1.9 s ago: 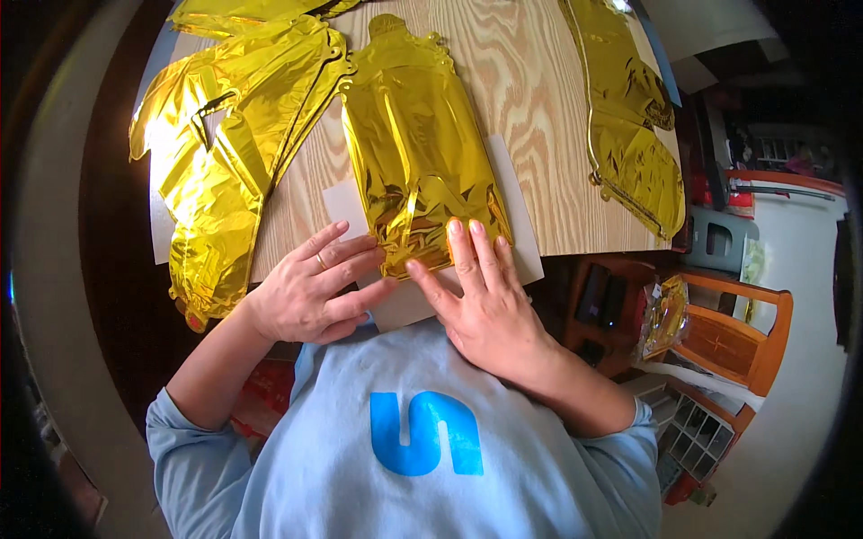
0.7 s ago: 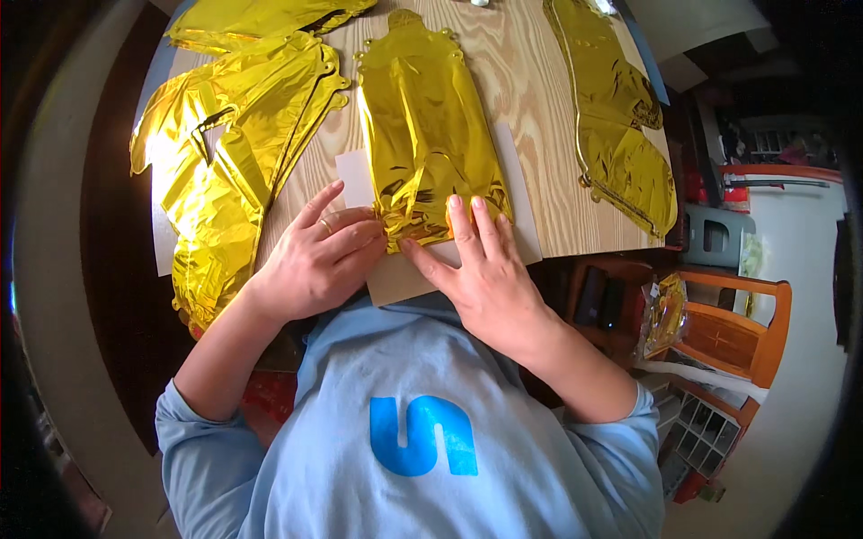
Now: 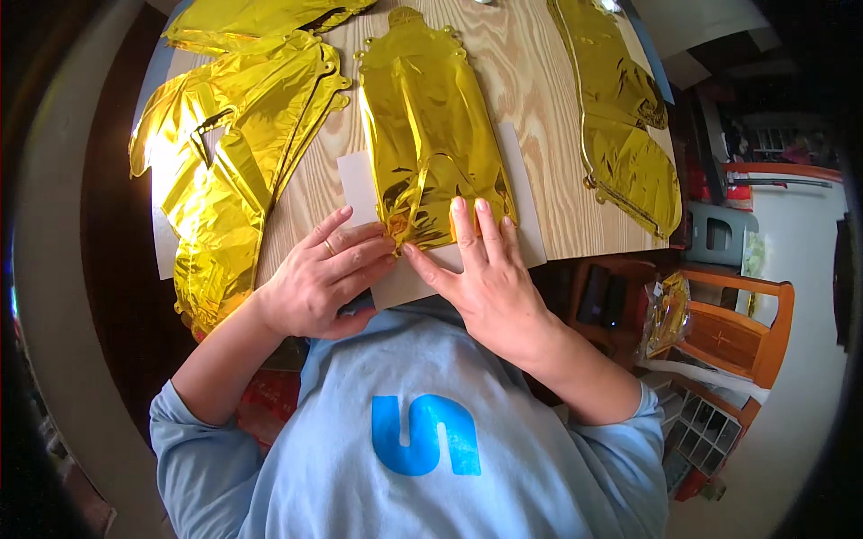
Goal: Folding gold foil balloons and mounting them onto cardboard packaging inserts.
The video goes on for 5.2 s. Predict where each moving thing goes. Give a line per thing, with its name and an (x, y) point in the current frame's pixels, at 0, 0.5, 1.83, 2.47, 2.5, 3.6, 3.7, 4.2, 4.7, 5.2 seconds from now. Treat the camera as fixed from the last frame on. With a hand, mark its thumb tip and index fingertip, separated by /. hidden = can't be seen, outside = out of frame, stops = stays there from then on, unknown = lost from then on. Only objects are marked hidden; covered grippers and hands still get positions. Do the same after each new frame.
bottle-shaped gold foil balloon: (429, 137) (429, 138) (430, 109) (429, 117) (428, 123) (441, 182) (450, 204) (449, 258) (460, 278) (457, 265)
gray cardboard insert: (402, 287) (402, 287) (402, 287) (402, 287) (402, 287) (455, 309) (460, 337) (440, 403) (445, 412) (441, 401)
left hand: (363, 308)/(389, 262) (368, 295)/(391, 248) (478, 206)/(528, 159) (446, 217)/(478, 157) (454, 256)/(488, 195) (380, 309)/(403, 285) (384, 333)/(403, 312) (318, 312)/(324, 192) (396, 310)/(376, 210) (389, 301)/(390, 225)
right hand: (450, 281)/(408, 241) (444, 279)/(406, 244) (429, 292)/(391, 254) (439, 291)/(396, 257) (441, 292)/(397, 258) (547, 269)/(522, 275) (538, 273)/(510, 270) (501, 311)/(484, 281) (527, 266)/(520, 249) (524, 236)/(521, 225)

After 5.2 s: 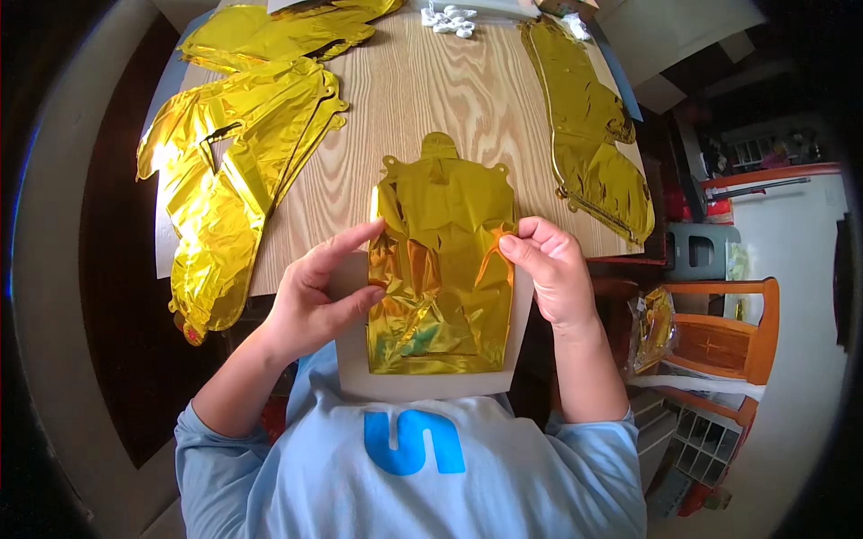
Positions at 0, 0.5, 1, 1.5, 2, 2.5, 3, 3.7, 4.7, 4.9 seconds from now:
bottle-shaped gold foil balloon: (441, 263) (434, 275) (435, 312) (481, 357) (436, 321) (443, 243) (456, 229) (460, 238) (432, 247) (430, 249)
gray cardboard insert: (429, 384) (426, 387) (425, 386) (542, 337) (427, 384) (441, 327) (440, 305) (430, 315) (428, 322) (430, 325)
left hand: (378, 296)/(381, 224) (375, 299)/(382, 250) (365, 318)/(360, 293) (440, 371)/(454, 334) (374, 276)/(376, 274) (404, 193)/(368, 209) (434, 241)/(441, 180) (440, 244)/(443, 188) (451, 193)/(446, 183) (447, 193)/(444, 189)
right hand: (501, 236)/(499, 228) (498, 286)/(490, 253) (504, 302)/(506, 289) (506, 351)/(503, 337) (495, 284)/(499, 281) (483, 192)/(486, 192) (492, 179)/(501, 157) (491, 289)/(493, 267) (488, 285)/(500, 298) (490, 287)/(497, 292)

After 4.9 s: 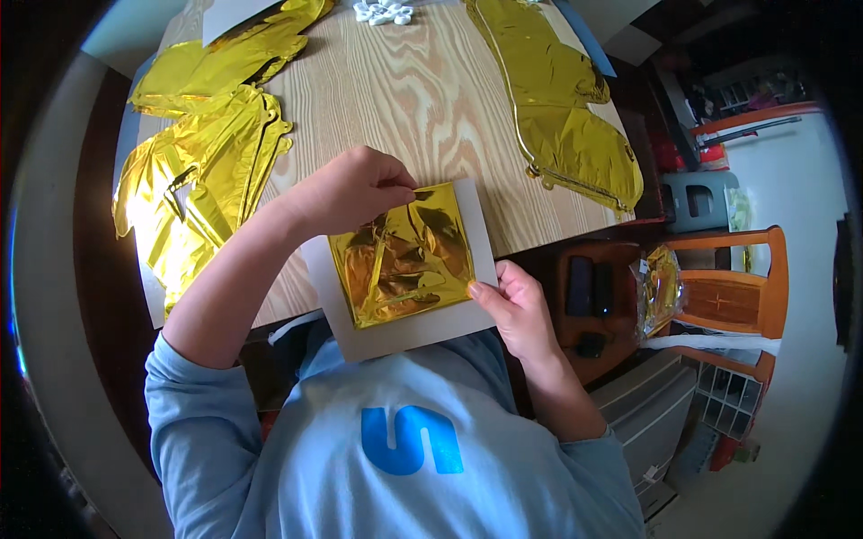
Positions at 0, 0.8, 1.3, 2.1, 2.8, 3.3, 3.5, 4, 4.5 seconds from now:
bottle-shaped gold foil balloon: (402, 256) (398, 259) (397, 259) (415, 240) (388, 240) (367, 237) (359, 241) (368, 242) (386, 213)
gray cardboard insert: (418, 329) (414, 335) (412, 331) (405, 311) (386, 318) stops
left hand: (408, 196)/(407, 190) (386, 192)/(375, 198) (382, 198)/(380, 199) (402, 231)/(402, 173) (406, 275)/(396, 198) (371, 300)/(347, 201) (351, 311)/(328, 200) (330, 309)/(337, 239) (334, 298)/(331, 231)
right hand: (471, 283)/(480, 287) (469, 282)/(468, 271) (470, 285)/(472, 268) (467, 262)/(488, 230) (385, 244)/(389, 179) (377, 265)/(393, 178) (377, 263)/(395, 176) (377, 260)/(389, 175) (333, 288)/(328, 198)

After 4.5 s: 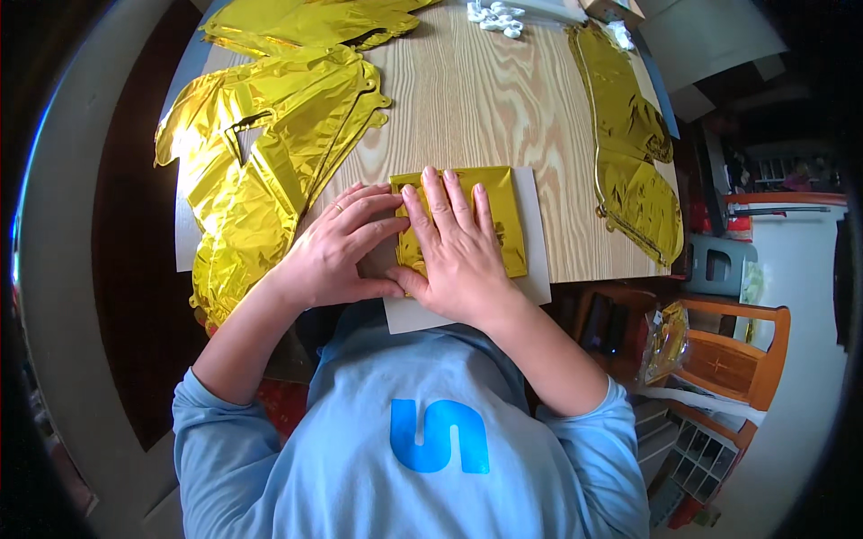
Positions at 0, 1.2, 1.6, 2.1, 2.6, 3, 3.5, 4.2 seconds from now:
bottle-shaped gold foil balloon: (465, 216) (457, 228) (454, 227) stops
gray cardboard insert: (418, 317) (469, 302) (466, 301) (463, 303) (461, 304) (467, 299) (431, 306) (431, 306)
left hand: (391, 285)/(408, 219) (411, 309)/(415, 261) (410, 304)/(412, 262) (405, 303)/(410, 260) (406, 304)/(406, 263) (404, 301)/(409, 262) (400, 304)/(415, 283) (384, 305)/(400, 284)
right hand: (391, 275)/(411, 186) (530, 254)/(527, 256) (520, 241)/(517, 237) (506, 248)/(512, 258) (505, 253)/(515, 265) (509, 254)/(520, 251) (513, 257)/(526, 210) (418, 343)/(406, 288)

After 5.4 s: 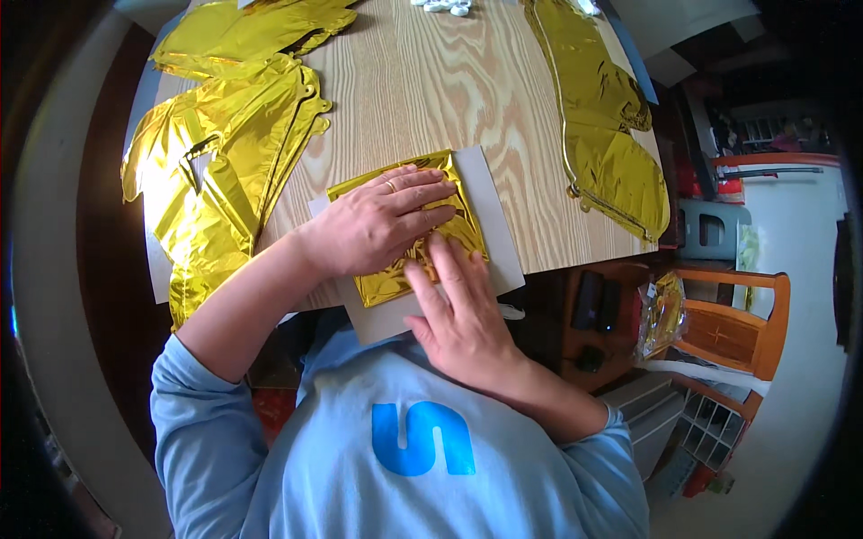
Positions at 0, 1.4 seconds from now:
left hand: (420, 239)/(450, 209) (419, 208)/(439, 173)
right hand: (406, 324)/(410, 258) (419, 310)/(440, 242)

